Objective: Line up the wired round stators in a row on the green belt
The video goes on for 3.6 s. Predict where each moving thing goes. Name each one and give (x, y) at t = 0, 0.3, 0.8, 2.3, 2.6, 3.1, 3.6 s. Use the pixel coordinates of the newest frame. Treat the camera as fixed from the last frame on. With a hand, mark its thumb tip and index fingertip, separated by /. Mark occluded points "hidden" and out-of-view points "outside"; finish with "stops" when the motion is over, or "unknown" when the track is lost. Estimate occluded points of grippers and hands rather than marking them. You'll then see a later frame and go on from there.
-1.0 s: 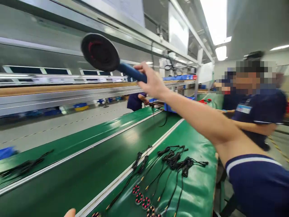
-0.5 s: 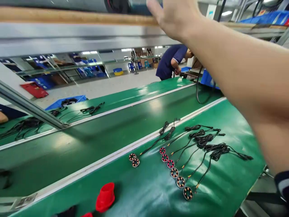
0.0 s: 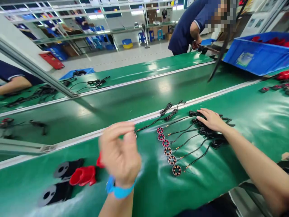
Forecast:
bunch of six round stators with black cables: (192, 137) (191, 138) (192, 138) (275, 103) stops
pair of round stators with black cables: (157, 121) (157, 121) (157, 121) (157, 121) (154, 122) (198, 132) (213, 144)
left hand: (132, 133)/(137, 126) (154, 154)/(155, 150) (177, 189)/(170, 178) (143, 140)/(134, 133) (137, 138)/(135, 136) (175, 150)/(174, 146) (187, 162)/(187, 158)
right hand: (197, 117)/(197, 112) (200, 121)/(199, 119) (215, 143)/(203, 123) (195, 118)/(190, 109) (175, 112)/(166, 109) (229, 123)/(219, 120) (246, 134)/(239, 129)

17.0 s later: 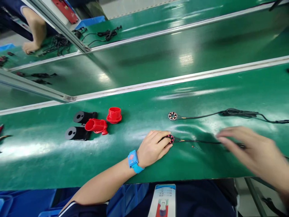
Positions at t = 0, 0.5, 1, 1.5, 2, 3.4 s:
pink round stator with black cable: (210, 142) (220, 143) (206, 140) (213, 142) (212, 142) (244, 114)
white and copper round stator with black cable: (214, 114) (214, 114) (214, 114) (214, 114) (214, 114) (238, 109)
left hand: (172, 145)/(172, 142) (170, 143)/(171, 140) (172, 145)/(171, 140) (174, 142)/(174, 142) (172, 143)/(170, 138) (192, 124)/(189, 121)

